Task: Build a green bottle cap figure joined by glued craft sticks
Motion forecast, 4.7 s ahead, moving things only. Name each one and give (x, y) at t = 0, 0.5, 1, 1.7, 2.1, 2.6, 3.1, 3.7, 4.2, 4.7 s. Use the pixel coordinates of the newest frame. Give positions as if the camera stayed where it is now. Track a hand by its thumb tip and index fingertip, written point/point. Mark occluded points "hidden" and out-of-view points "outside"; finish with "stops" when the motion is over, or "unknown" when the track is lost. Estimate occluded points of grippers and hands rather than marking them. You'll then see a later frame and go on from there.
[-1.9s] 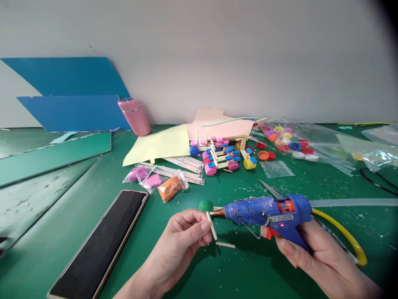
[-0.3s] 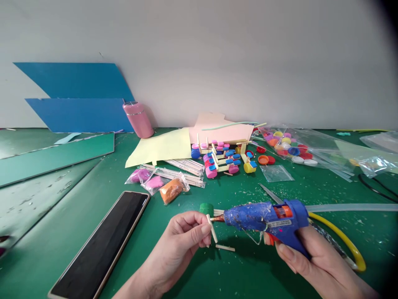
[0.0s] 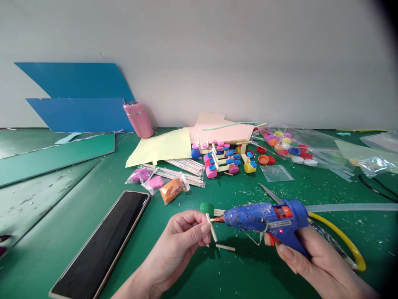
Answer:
blue hot glue gun: (269, 218) (270, 218) (270, 220) (271, 220) (270, 220) (270, 222) (271, 224) (271, 225) (274, 210) (333, 166)
short wooden craft stick: (211, 228) (213, 231) (211, 228) (210, 227) (208, 225) (206, 224) (204, 221) (203, 218) stops
left hand: (212, 225)/(210, 229) (214, 227)/(212, 230) (211, 224)/(210, 227) (210, 223)/(209, 226) (208, 222)/(207, 227) (206, 220)/(205, 226) (204, 217)/(203, 223) (203, 215)/(201, 222) stops
right hand: (278, 244)/(266, 226) (279, 242)/(270, 235) (279, 245)/(271, 235) (280, 245)/(273, 242) (280, 246)/(272, 241) (280, 249)/(272, 244) (280, 249)/(272, 245) (279, 250)/(272, 246) (283, 235)/(272, 227) (332, 186)/(327, 186)

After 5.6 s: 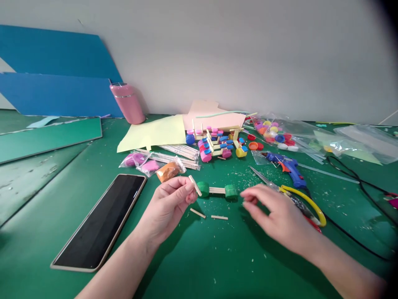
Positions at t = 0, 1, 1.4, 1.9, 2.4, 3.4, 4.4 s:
short wooden craft stick: (195, 186) (212, 206) (221, 218) stops
short wooden craft stick: (220, 218) (226, 201) (227, 217) (226, 219) stops
left hand: (194, 184)/(194, 190) (215, 201)/(213, 210) (225, 214)/(221, 222) stops
right hand: (250, 201)/(244, 200) (225, 201)/(227, 203) (224, 221)/(228, 219) stops

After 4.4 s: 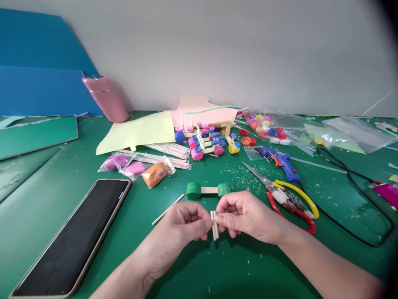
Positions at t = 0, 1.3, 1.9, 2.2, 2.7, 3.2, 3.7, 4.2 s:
short wooden craft stick: (213, 225) (212, 223) (211, 223) (211, 223) (211, 223) (212, 223) (210, 221) (198, 207)
short wooden craft stick: (216, 224) (215, 222) (215, 222) (214, 222) (214, 223) (215, 222) (213, 220) (201, 206)
left hand: (217, 220)/(214, 230) (216, 216)/(211, 228) (216, 215)/(211, 227) (216, 216)/(210, 226) (216, 214)/(210, 224) (217, 218)/(211, 227) (215, 215)/(209, 225) (200, 202)/(193, 213)
right hand: (215, 225)/(218, 223) (213, 224)/(218, 227) (213, 225)/(218, 227) (213, 225)/(217, 224) (212, 226)/(218, 224) (212, 221)/(217, 223) (212, 225)/(216, 225) (217, 213)/(221, 218)

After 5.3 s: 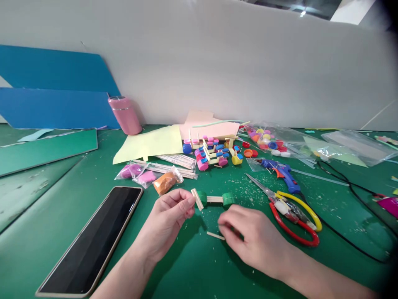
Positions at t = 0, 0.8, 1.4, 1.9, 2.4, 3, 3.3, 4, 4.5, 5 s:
blue hot glue gun: (282, 171) (282, 171) (286, 166) (278, 165) (273, 172) (299, 155) (295, 155) (252, 170) (252, 190) (251, 190)
short wooden craft stick: (196, 200) (203, 205) (203, 206) (234, 200) (259, 191) (253, 188) (235, 185) (202, 204) (202, 206) (203, 208)
short wooden craft stick: (199, 199) (206, 205) (205, 205) (237, 200) (261, 190) (255, 188) (237, 184) (205, 203) (205, 205) (206, 207)
small clear plastic bag: (256, 164) (256, 164) (256, 164) (249, 167) (235, 172) (237, 178) (234, 183) stops
left hand: (196, 197)/(192, 206) (202, 200)/(199, 209) (203, 201)/(199, 210) (237, 198)/(231, 205) (259, 192)/(260, 201) (256, 186)/(253, 196) (236, 181)/(232, 192) (202, 200)/(200, 209) (203, 202)/(200, 210) (204, 203)/(202, 213)
right hand: (226, 225)/(222, 230) (292, 164)/(295, 154) (287, 175)/(287, 180) (279, 181)/(280, 184) (275, 188)/(273, 190) (297, 170)/(292, 172) (294, 176)/(290, 167) (259, 192)/(256, 191) (261, 212)/(254, 209) (260, 212)/(256, 215)

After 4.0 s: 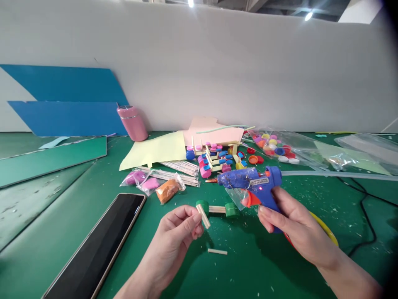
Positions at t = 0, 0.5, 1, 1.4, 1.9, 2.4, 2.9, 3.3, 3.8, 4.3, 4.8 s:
blue hot glue gun: (255, 182) (256, 203) (255, 202) (255, 203) (255, 203) (255, 203) (255, 204) stops
right hand: (263, 206)/(260, 204) (266, 226)/(259, 222) (265, 227)/(260, 229) (265, 228)/(261, 228) (265, 228)/(259, 226) (266, 225)/(257, 222) (266, 225)/(260, 226) stops

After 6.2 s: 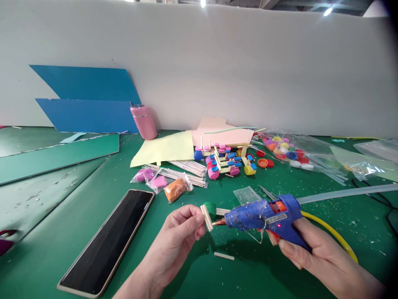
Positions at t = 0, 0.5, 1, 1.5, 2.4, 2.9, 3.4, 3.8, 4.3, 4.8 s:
blue hot glue gun: (268, 214) (268, 215) (266, 217) (272, 202) (293, 184) (295, 188) stops
short wooden craft stick: (206, 219) (205, 218) (204, 217) (206, 219) (208, 218) (206, 216) (207, 219) (223, 240) (226, 242) (226, 243)
short wooden craft stick: (208, 218) (208, 217) (207, 216) (209, 218) (212, 217) (208, 215) (210, 218) (226, 240) (229, 242) (229, 243)
short wooden craft stick: (224, 256) (224, 256) (224, 256) (224, 256) (224, 256) (224, 254) (231, 225) (235, 238) (235, 242) (233, 242)
left hand: (206, 212)/(203, 220) (205, 213)/(202, 221) (204, 213)/(201, 221) (206, 214)/(205, 222) (210, 216)/(206, 225) (207, 213)/(204, 222) (210, 216)/(206, 225) (228, 234)/(223, 245) (231, 237)/(226, 247) (230, 237)/(226, 246)
right hand: (279, 240)/(268, 237) (280, 241)/(268, 236) (280, 244)/(268, 236) (282, 228)/(271, 223) (298, 191)/(305, 181) (231, 256)/(227, 260) (235, 233)/(234, 236) (231, 241)/(235, 236) (232, 245)/(234, 243) (230, 241)/(231, 244)

